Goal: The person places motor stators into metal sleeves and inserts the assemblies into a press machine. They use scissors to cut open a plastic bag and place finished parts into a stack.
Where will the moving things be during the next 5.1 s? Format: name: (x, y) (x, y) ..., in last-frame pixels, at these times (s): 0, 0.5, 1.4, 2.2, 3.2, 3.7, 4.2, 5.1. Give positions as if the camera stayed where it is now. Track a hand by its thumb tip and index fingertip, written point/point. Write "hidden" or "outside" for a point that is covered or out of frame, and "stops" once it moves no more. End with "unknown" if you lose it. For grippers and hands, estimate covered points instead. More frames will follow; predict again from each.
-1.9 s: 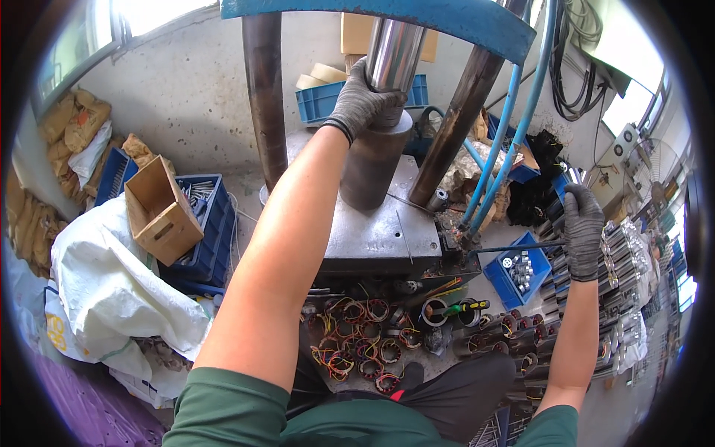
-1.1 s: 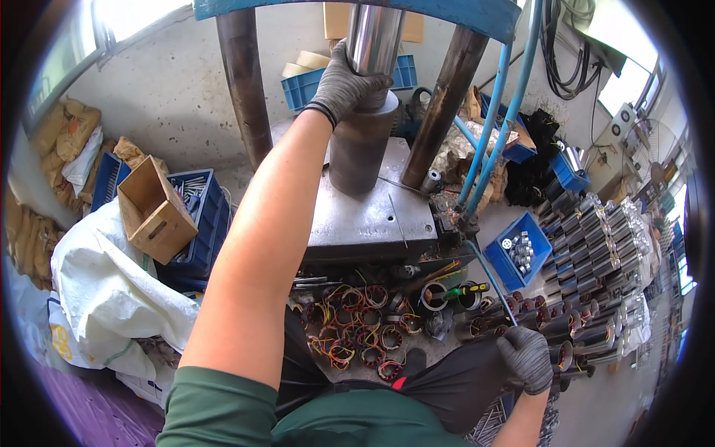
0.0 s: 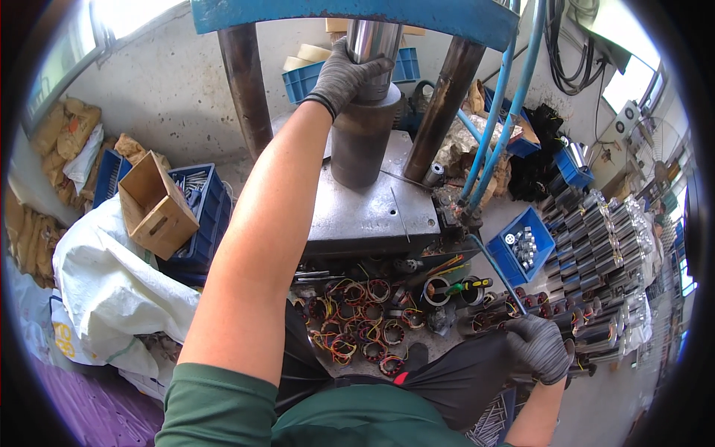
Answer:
shiny steel motor sleeve with stator: (374, 44) (373, 46) (374, 47) (374, 48) (375, 47) (372, 48) (371, 49) (348, 72)
blue press lever with ball knob: (502, 278) (504, 275) (506, 277) (506, 274) (507, 271) (505, 275) (503, 271) (524, 218)
left hand: (393, 67)/(361, 45) (391, 67)/(361, 50) (391, 69)/(360, 57) (391, 70)/(361, 56) (391, 71)/(360, 57) (391, 71)/(360, 56) (390, 69)/(360, 57) (359, 100)/(332, 67)
right hand: (513, 336)/(512, 325) (520, 329)/(516, 314) (522, 329)/(516, 317) (526, 323)/(517, 309) (527, 322)/(521, 309) (527, 324)/(519, 310) (530, 316)/(523, 304) (549, 151)/(570, 141)

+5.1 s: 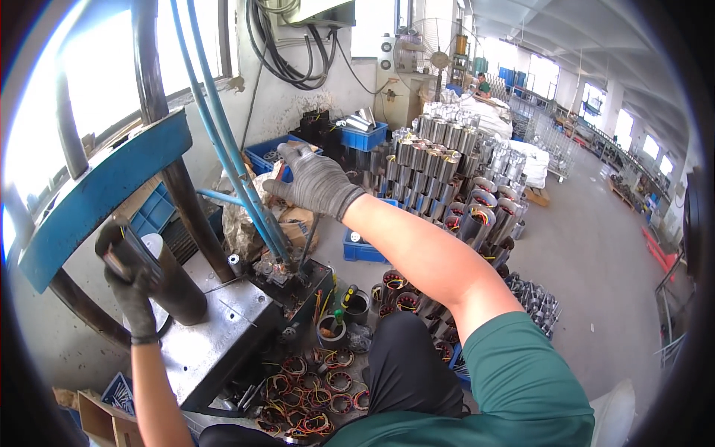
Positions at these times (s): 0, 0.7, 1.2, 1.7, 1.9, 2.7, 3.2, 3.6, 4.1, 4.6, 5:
shiny steel motor sleeve with stator: (125, 253) (187, 336) (175, 342) (174, 353) (178, 359) (208, 355) (216, 353) (198, 362) (180, 368) (190, 367) (197, 361)
dull grey metal pressing tube: hidden hidden hidden hidden hidden hidden hidden (222, 375) (240, 377) (227, 310) (149, 231)
blue press lever with ball knob: (309, 235) (346, 267) stops
left hand: (143, 267)/(117, 255) (179, 342)/(205, 329) (170, 350)/(191, 340) (146, 348)/(139, 345) (149, 348)/(144, 346) (175, 337)/(172, 336) (187, 326)/(179, 330) (178, 331)/(174, 335) (160, 338)/(156, 339) (150, 347)/(151, 350) (161, 340)/(162, 341)
right hand: (266, 184)/(289, 150) (225, 370)/(215, 317) (209, 371)/(203, 326) (204, 376)/(193, 333) (207, 381)/(199, 343) (211, 378)/(221, 344) (219, 369)/(229, 351) (207, 365)/(224, 361) (248, 369)/(251, 365) (238, 332)/(225, 302) (146, 266)/(159, 217)

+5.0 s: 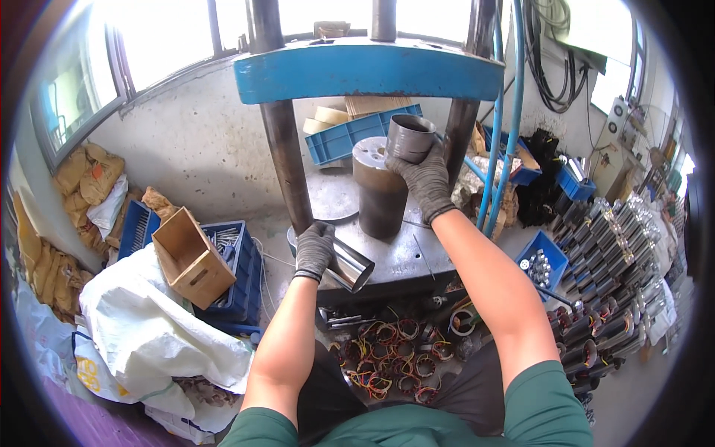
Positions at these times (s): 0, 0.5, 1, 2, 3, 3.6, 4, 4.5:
shiny steel motor sleeve with stator: (346, 266) (353, 264) (435, 322) (483, 393) hidden hidden hidden hidden
dull grey metal pressing tube: (410, 139) (384, 135) (384, 135) (384, 135) (384, 135) hidden hidden hidden
left hand: (330, 227)/(327, 228) (350, 229)/(347, 223) (444, 333)/(443, 323) (371, 334)/(378, 332) (390, 323)/(390, 315) (393, 299)/(394, 289) (398, 307)/(399, 293) (400, 304)/(402, 293)
right hand: (386, 163)/(422, 134) (395, 159)/(413, 146) (429, 315)/(427, 324) (479, 394)/(475, 393) (532, 338)/(531, 331) (397, 371)/(395, 366) (403, 376)/(390, 364) (394, 375)/(394, 354)

